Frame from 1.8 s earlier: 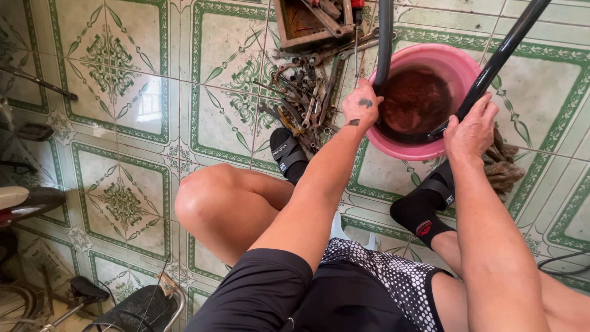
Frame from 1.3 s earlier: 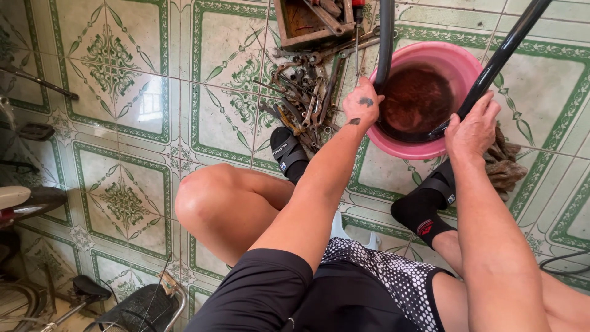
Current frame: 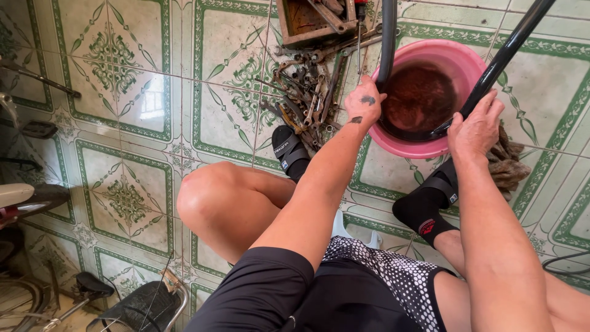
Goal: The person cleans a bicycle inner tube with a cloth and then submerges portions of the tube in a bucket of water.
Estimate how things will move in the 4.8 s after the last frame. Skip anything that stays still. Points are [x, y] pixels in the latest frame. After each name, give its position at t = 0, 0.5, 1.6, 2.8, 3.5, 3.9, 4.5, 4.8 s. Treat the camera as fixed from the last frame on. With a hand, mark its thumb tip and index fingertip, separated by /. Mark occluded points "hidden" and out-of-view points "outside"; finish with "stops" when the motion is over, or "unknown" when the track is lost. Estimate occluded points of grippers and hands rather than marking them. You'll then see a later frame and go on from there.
black bicycle inner tube: [419, 136] [419, 136] [419, 136] [417, 136] [415, 139] [419, 143] [429, 128] [429, 131]
left hand: [384, 95]/[366, 85] [384, 95]/[366, 85] [384, 95]/[366, 85] [384, 95]/[366, 85] [389, 100]/[375, 73] [386, 97]/[371, 66] [389, 96]/[377, 68] [390, 96]/[378, 69]
right hand: [454, 115]/[497, 91] [455, 114]/[497, 91] [455, 114]/[498, 90] [454, 115]/[497, 91] [459, 118]/[502, 93] [469, 117]/[496, 99] [481, 109]/[518, 91] [481, 112]/[514, 96]

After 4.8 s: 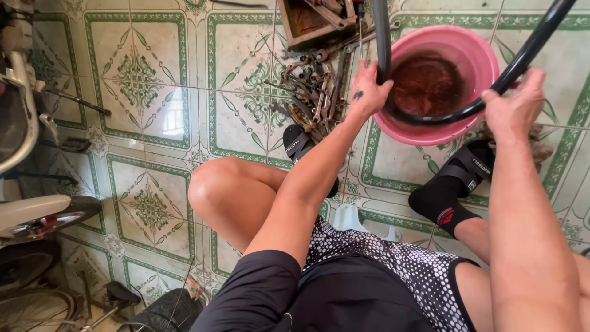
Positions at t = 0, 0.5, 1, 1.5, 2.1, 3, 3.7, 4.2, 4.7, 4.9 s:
black bicycle inner tube: [433, 120] [432, 122] [424, 113] [436, 97] [434, 118] [409, 127] stops
left hand: [390, 89]/[376, 63] [387, 88]/[371, 66] [379, 69]/[370, 59] [397, 73]/[392, 70] [388, 62]/[385, 60] [386, 104]/[369, 84] [388, 100]/[368, 77] stops
right hand: [485, 95]/[517, 77] [487, 93]/[523, 71] [518, 86]/[541, 74] [494, 98]/[484, 108] [544, 106]/[543, 104] [484, 93]/[511, 64] [472, 98]/[506, 61] [469, 96]/[502, 68] [465, 98]/[502, 69] [464, 97]/[502, 69]

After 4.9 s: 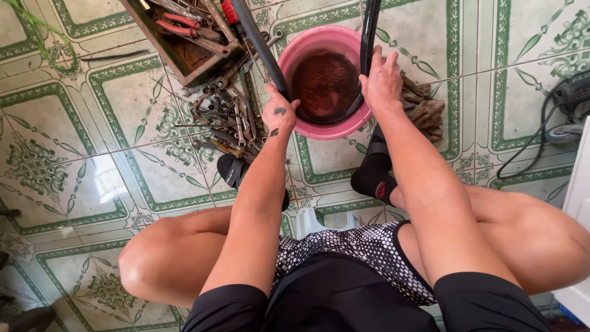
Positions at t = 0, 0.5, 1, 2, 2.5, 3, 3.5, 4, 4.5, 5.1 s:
right hand: [360, 79]/[379, 45] [360, 80]/[378, 47] [359, 80]/[378, 52] stops

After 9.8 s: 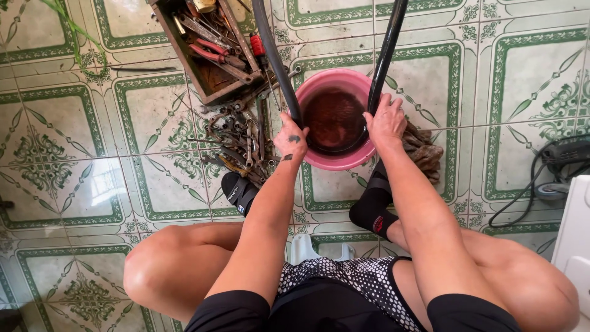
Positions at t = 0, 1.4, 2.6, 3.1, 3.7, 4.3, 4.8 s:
black bicycle inner tube: [336, 151] [336, 152] [338, 154] [332, 149] [332, 134] [335, 155] [338, 148]
left hand: [306, 128]/[287, 121] [308, 129]/[288, 121] [313, 134]/[287, 112] [286, 106]/[283, 113] [279, 102]/[282, 112] [304, 117]/[294, 115] [296, 105]/[291, 105]
right hand: [364, 115]/[386, 100] [366, 116]/[386, 101] [370, 119]/[390, 91] [395, 114]/[411, 101] [404, 116]/[404, 130] [389, 112]/[395, 107] [397, 102]/[399, 99]

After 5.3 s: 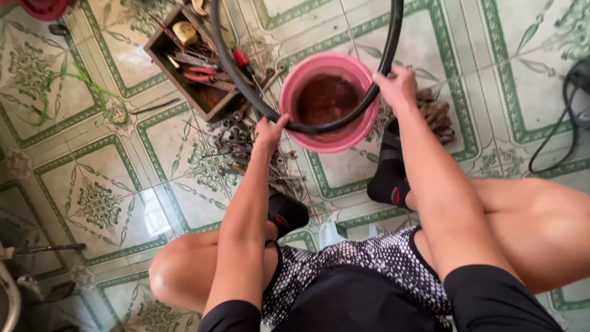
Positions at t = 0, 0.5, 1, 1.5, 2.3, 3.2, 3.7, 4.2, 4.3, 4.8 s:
black bicycle inner tube: [326, 127] [322, 114] [327, 118] [337, 114] [324, 141] stops
left hand: [285, 113]/[278, 115] [278, 97]/[275, 99] [288, 105]/[283, 109] [282, 97]/[285, 99] [290, 125]/[284, 119] [302, 130]/[280, 123] stops
right hand: [375, 72]/[381, 70] [375, 70]/[384, 54] [376, 77]/[388, 62] [386, 85]/[389, 77] [369, 88]/[375, 54] [355, 105]/[372, 59] [353, 104]/[369, 86] stops

